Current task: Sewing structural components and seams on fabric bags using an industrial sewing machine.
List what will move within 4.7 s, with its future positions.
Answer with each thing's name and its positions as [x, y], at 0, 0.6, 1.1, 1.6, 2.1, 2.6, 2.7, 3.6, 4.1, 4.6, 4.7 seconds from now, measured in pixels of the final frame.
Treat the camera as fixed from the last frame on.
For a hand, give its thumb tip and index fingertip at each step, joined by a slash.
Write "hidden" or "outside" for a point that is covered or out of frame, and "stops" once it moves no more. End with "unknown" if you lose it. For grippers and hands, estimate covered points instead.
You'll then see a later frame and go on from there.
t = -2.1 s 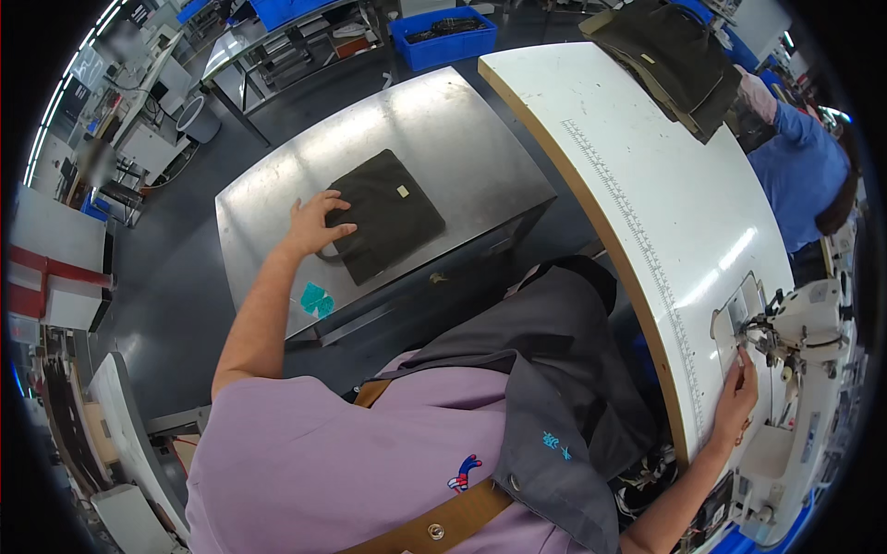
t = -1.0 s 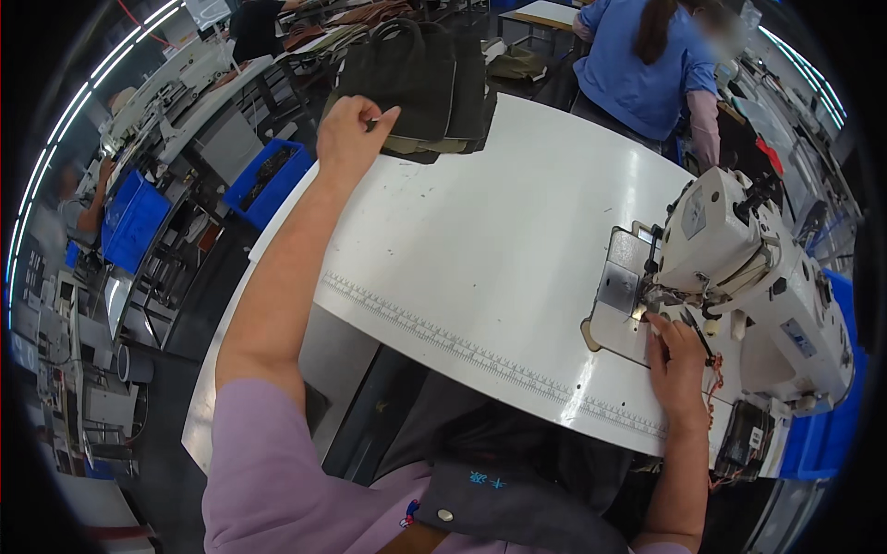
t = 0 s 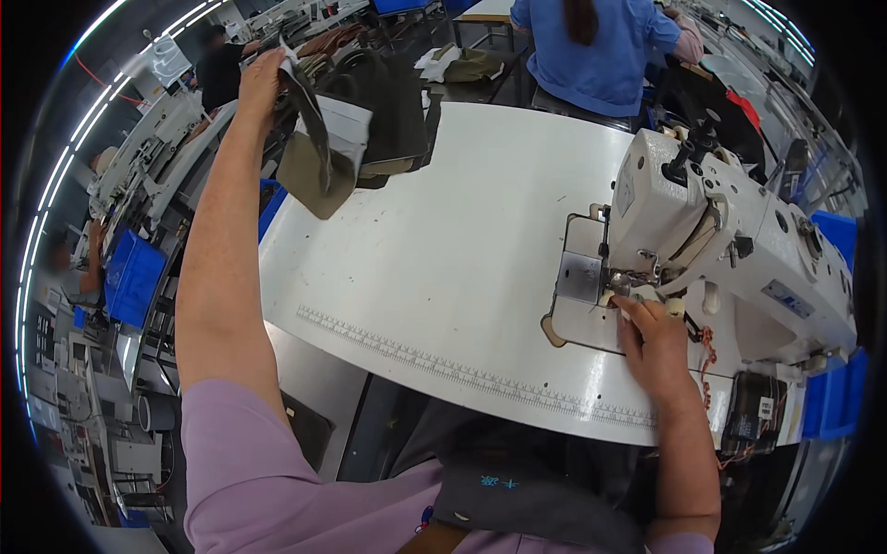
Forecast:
dark olive fabric bag with handles: [308, 118] [282, 313] [470, 364] [479, 342] [484, 344] [484, 345] [484, 345] [486, 346] stops
black metal thread snips: [692, 325] [692, 325] [692, 325] [663, 298] [664, 311] [671, 323] stops
left hand: [281, 50]/[292, 51] [319, 137]/[312, 162] [551, 342]/[558, 321] [568, 350]/[563, 323] [567, 341]/[558, 326] [564, 344]/[560, 329] [564, 345]/[560, 331] [568, 326]/[561, 317] [572, 320]/[565, 314] [575, 313]/[574, 304] [575, 334]/[578, 313]
right hand: [624, 323]/[619, 304] [624, 312]/[619, 295] [633, 308]/[630, 292] [659, 301]/[660, 283] [650, 302]/[653, 292] [569, 323]/[581, 334] [569, 320]/[580, 331] [603, 321]/[602, 318] [604, 341]/[599, 330] stops

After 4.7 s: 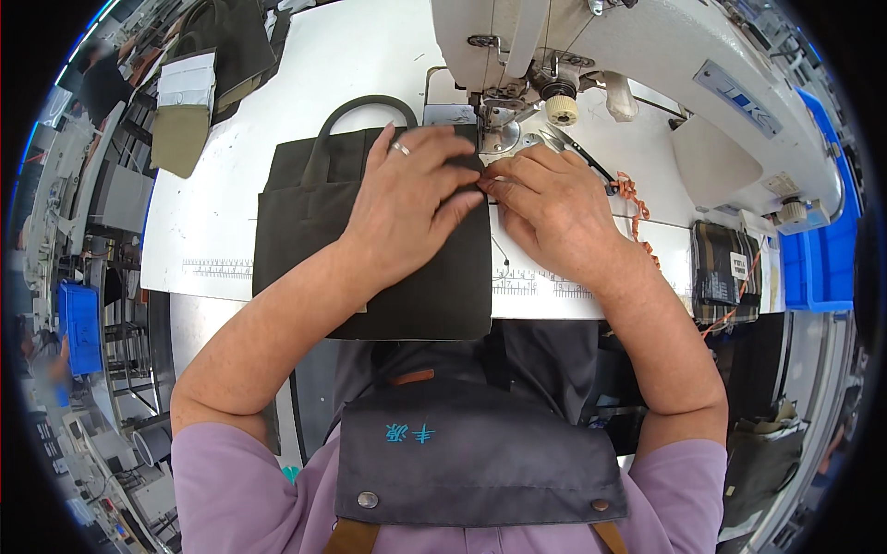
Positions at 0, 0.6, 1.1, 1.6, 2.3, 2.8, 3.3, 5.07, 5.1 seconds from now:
dark olive fabric bag with handles: [373, 234] [373, 227] [375, 201] [376, 189] [379, 177] [380, 176] [378, 172] [380, 164] [379, 164]
left hand: [464, 196]/[463, 172] [471, 207]/[464, 162] [473, 182]/[468, 141] unknown
right hand: [508, 203]/[490, 188] [508, 191]/[497, 168] [510, 167]/[513, 141] [512, 162]/[497, 145] [509, 162]/[498, 138] [511, 164]/[499, 138] [515, 148]/[516, 137] [513, 157]/[507, 139] [513, 157]/[506, 139]

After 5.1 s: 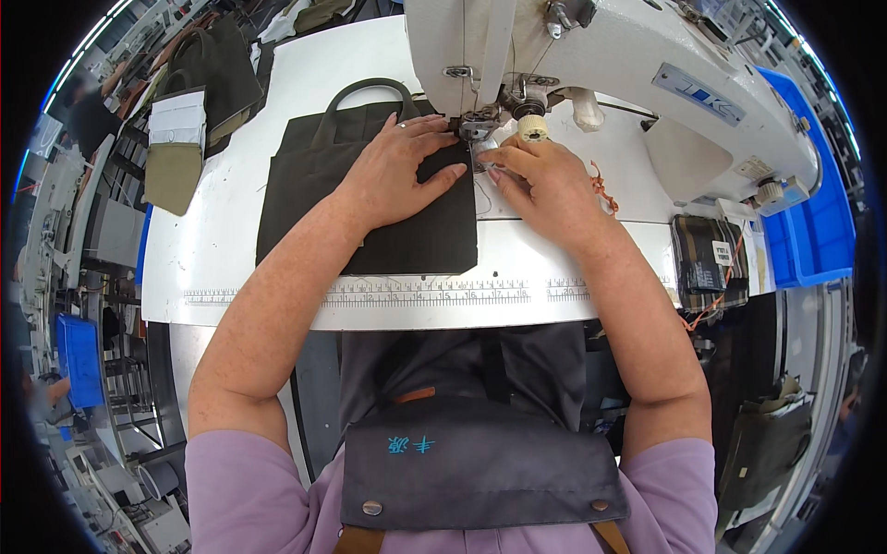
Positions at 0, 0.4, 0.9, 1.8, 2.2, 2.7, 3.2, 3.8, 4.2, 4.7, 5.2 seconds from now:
black metal thread snips: hidden hidden hidden [546, 143] [541, 143] [523, 149] [489, 172] hidden hidden hidden [493, 202]
left hand: [454, 170]/[449, 138] [445, 159]/[449, 139] [451, 160]/[447, 134] [431, 208]/[425, 202] [429, 183]/[437, 176] [397, 180]/[434, 178] [395, 170]/[429, 166] [418, 152]/[435, 148] [457, 185]/[443, 155] [442, 213]/[456, 167] [458, 228]/[460, 172]
right hand: [495, 175]/[487, 159] [508, 169]/[479, 144] [514, 169]/[498, 152] [493, 191]/[489, 181] [551, 157]/[556, 142] [526, 166]/[527, 149] [491, 181]/[486, 156] [490, 176]/[482, 170] [505, 176]/[494, 172] [502, 179]/[492, 172] [498, 204]/[480, 175]

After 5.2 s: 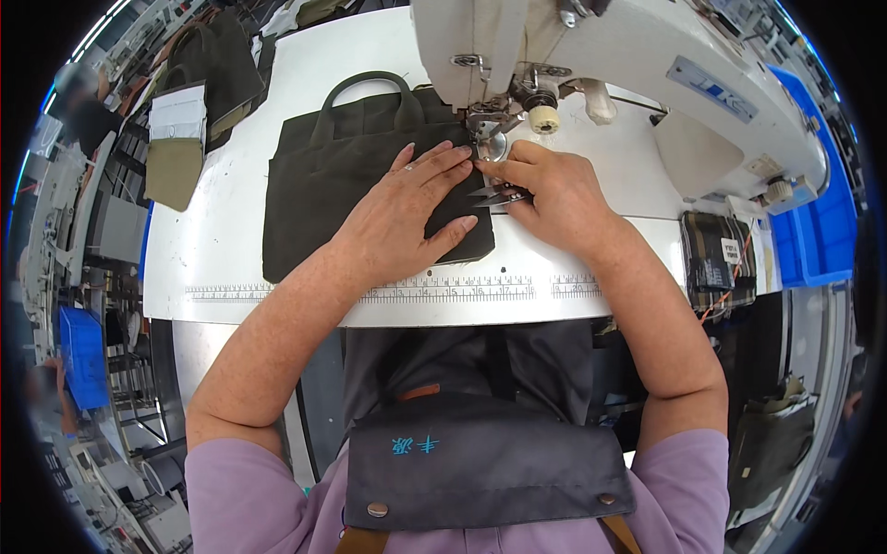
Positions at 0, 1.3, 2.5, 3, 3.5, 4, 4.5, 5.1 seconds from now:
dark olive fabric bag with handles: [374, 186] [379, 163] stops
black metal thread snips: [500, 195] [516, 191] [514, 217] [516, 210] [513, 211] stops
left hand: [464, 221]/[467, 164] [458, 223]/[467, 205] [452, 223]/[461, 213] [459, 229]/[467, 212] [445, 219]/[463, 208] [445, 227]/[455, 215] [448, 226]/[452, 219] [443, 221]/[449, 218]
right hand: [506, 197]/[487, 167] [513, 198]/[507, 180] [509, 222]/[490, 205] [508, 222]/[495, 204] [503, 221]/[488, 199] [503, 216]/[485, 198] [498, 217]/[482, 197] [490, 216]/[478, 193]

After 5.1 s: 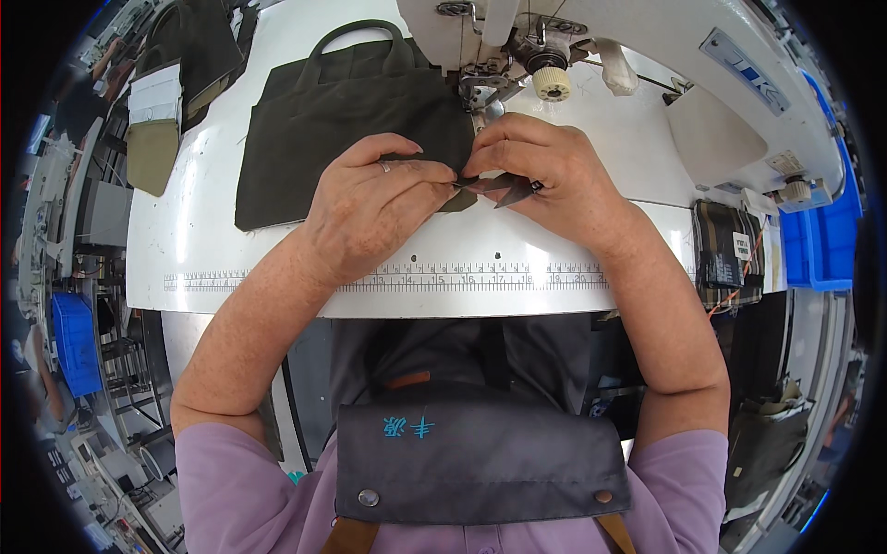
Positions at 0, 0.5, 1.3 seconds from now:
black metal thread snips: [504, 187] [500, 204] [497, 188]
left hand: [432, 198]/[438, 195] [430, 210]/[440, 204] [416, 207]/[434, 196]
right hand: [485, 193]/[471, 168] [491, 193]/[477, 186] [484, 190]/[473, 177]

